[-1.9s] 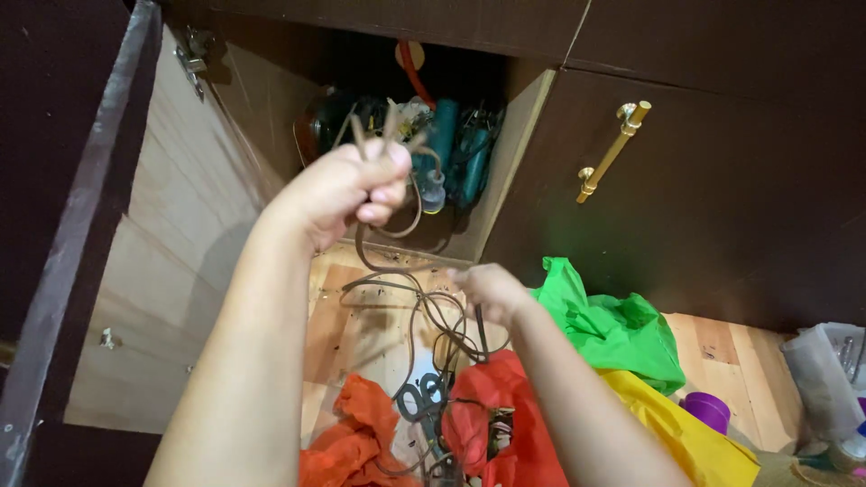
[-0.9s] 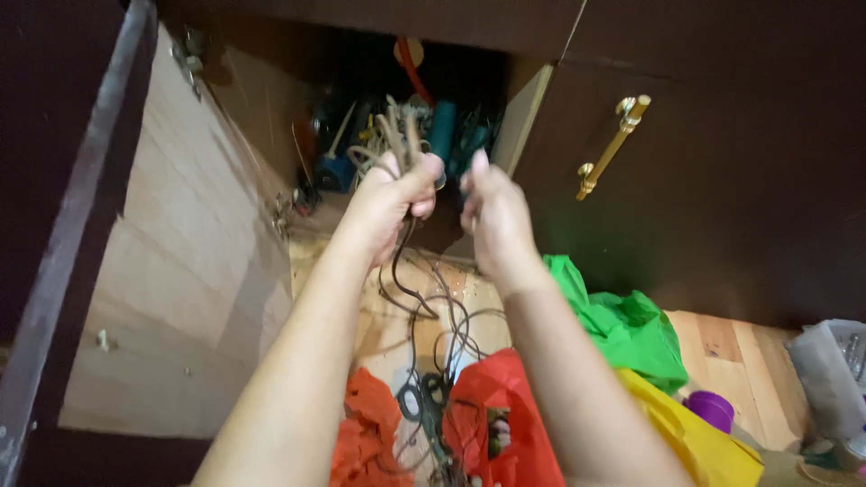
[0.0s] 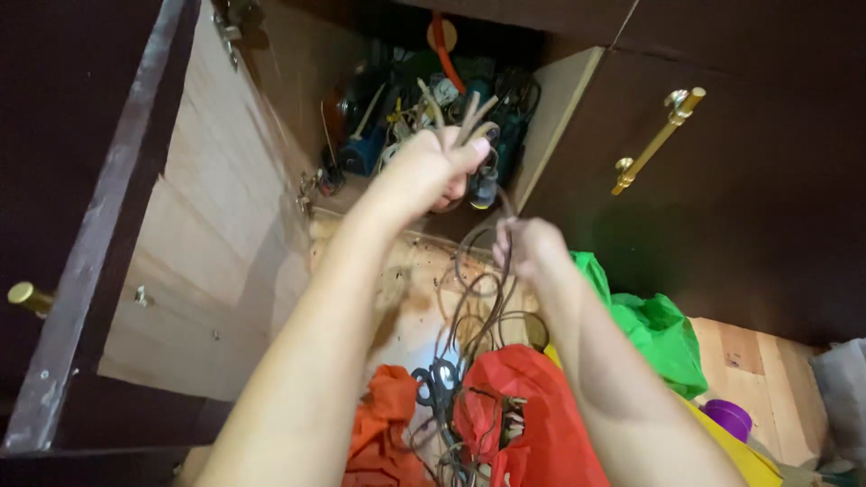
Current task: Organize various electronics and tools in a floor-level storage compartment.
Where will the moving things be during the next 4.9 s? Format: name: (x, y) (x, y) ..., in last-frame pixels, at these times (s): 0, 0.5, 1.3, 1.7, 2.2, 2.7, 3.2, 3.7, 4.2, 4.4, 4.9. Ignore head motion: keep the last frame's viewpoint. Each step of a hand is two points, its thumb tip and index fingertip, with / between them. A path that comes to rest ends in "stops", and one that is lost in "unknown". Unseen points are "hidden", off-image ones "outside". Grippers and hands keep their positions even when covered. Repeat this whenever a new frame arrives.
brown electrical cord with lamp socket: (460, 149) (435, 176) (397, 121) (417, 151) (453, 176) (419, 147) (400, 130) (445, 199) (445, 200) (438, 184) (438, 177)
left hand: (484, 143)/(475, 166) (488, 203)/(459, 181) (415, 87)/(427, 107) (413, 103)/(418, 142) (496, 202)/(476, 187) (468, 147)/(458, 197) (390, 73)/(403, 105) (453, 180)/(440, 197) (474, 222)/(453, 239) (472, 206)/(455, 214) (498, 234)/(469, 194)
right hand: (510, 218)/(499, 224) (472, 186)/(470, 169) (443, 266)/(445, 255) (472, 212)/(480, 246) (513, 169)/(514, 155) (503, 194)/(492, 179) (479, 282)/(473, 275) (513, 214)/(515, 220) (501, 178)/(487, 178) (491, 173)/(476, 158) (483, 164)/(490, 149)

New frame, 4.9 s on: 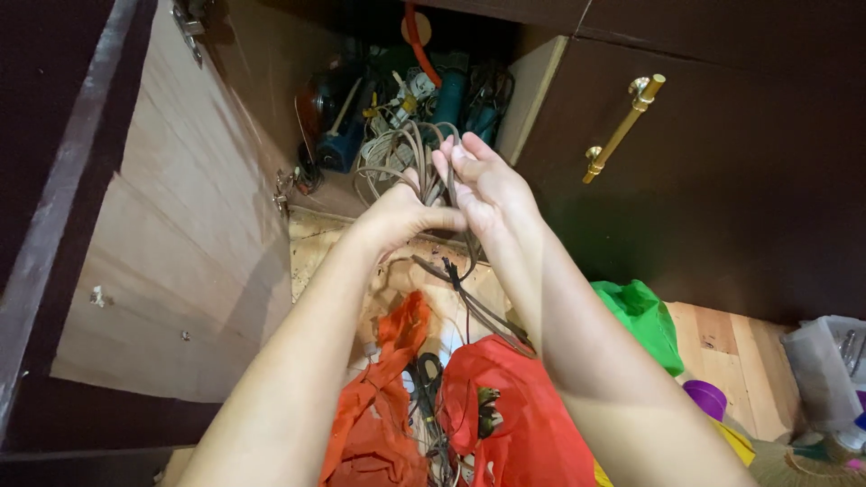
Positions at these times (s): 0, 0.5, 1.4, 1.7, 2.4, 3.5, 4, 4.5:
brown electrical cord with lamp socket: (413, 169) (409, 151) (412, 157) (386, 201) (395, 201) (376, 165) (373, 123) (401, 188)
left hand: (475, 225)/(445, 186) (448, 176)/(437, 159) (358, 146)/(392, 140) (341, 181)/(379, 182) (450, 219)/(406, 209) (337, 111)/(342, 138) (318, 80)/(338, 102) (436, 207)/(418, 235)
right hand: (458, 155)/(465, 140) (476, 188)/(472, 175) (452, 240)/(463, 247) (485, 262)/(492, 266) (450, 212)/(438, 192) (407, 295)/(396, 263) (438, 274)/(433, 272) (474, 214)/(465, 213)

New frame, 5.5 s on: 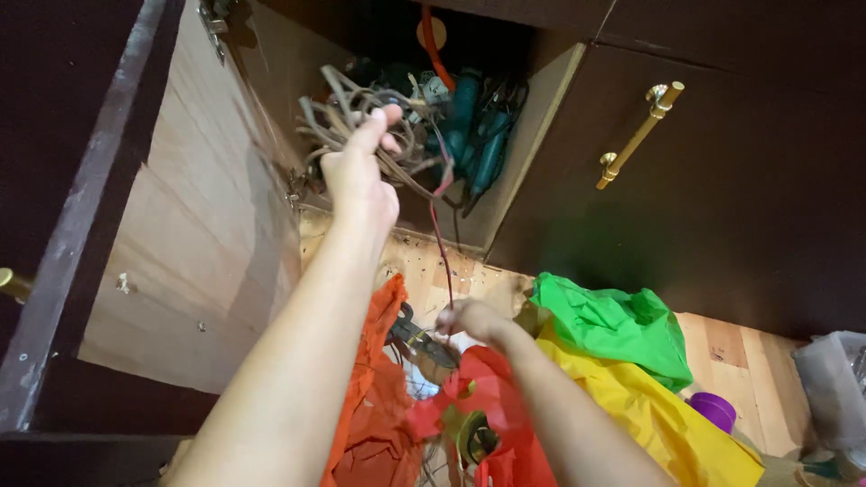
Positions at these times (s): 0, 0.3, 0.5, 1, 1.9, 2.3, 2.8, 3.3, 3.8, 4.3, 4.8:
brown electrical cord with lamp socket: (372, 133) (367, 143) (391, 160) (454, 190) (427, 171) (442, 215) (443, 247) (445, 229) (440, 248) (419, 272) (432, 228)
left hand: (380, 110)/(385, 112) (379, 122)/(380, 127) (442, 169)/(426, 181) (498, 224)/(483, 192) (412, 128)/(411, 145) (433, 197)/(412, 200) (437, 235)/(431, 239) (428, 219)/(434, 212) (435, 232)/(430, 220) (436, 277)/(436, 236) (419, 224)/(435, 210)
right hand: (445, 324)/(440, 321) (492, 232)/(498, 238) (528, 192)/(521, 191) (503, 173)/(515, 156) (491, 216)/(485, 215) (499, 215)/(496, 191) (483, 236)/(475, 224) (481, 243)/(471, 238) (480, 258)/(471, 257) (440, 307)/(438, 181) (424, 250)/(441, 215)

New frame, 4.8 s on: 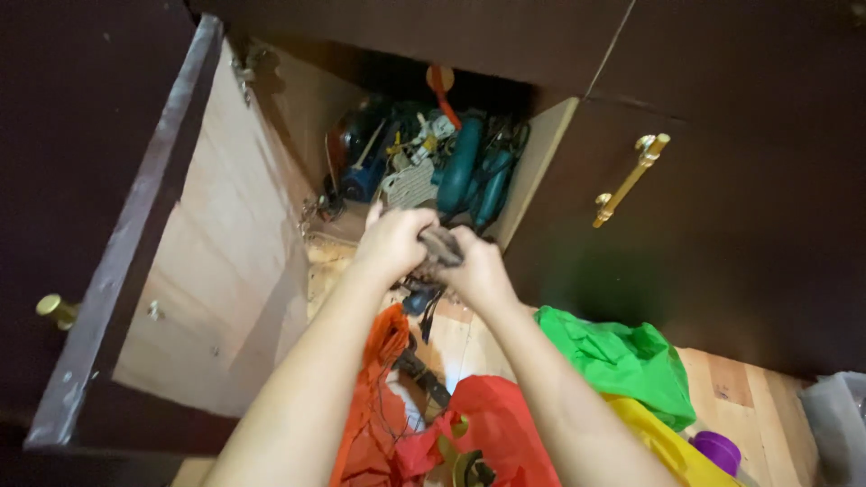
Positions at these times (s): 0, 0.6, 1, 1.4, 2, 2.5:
brown electrical cord with lamp socket: (433, 254) (433, 227) (453, 217) (426, 204) (421, 206) (424, 122)
left hand: (420, 251)/(436, 236) (379, 199)/(366, 162) (395, 194)/(383, 227) (418, 208)/(403, 215) (399, 196)/(374, 211) (380, 188)/(365, 212)
right hand: (425, 276)/(441, 241) (443, 239)/(461, 241) (458, 219)/(466, 230) (439, 210)/(451, 221) (428, 222)/(439, 217) (426, 130)/(446, 136)

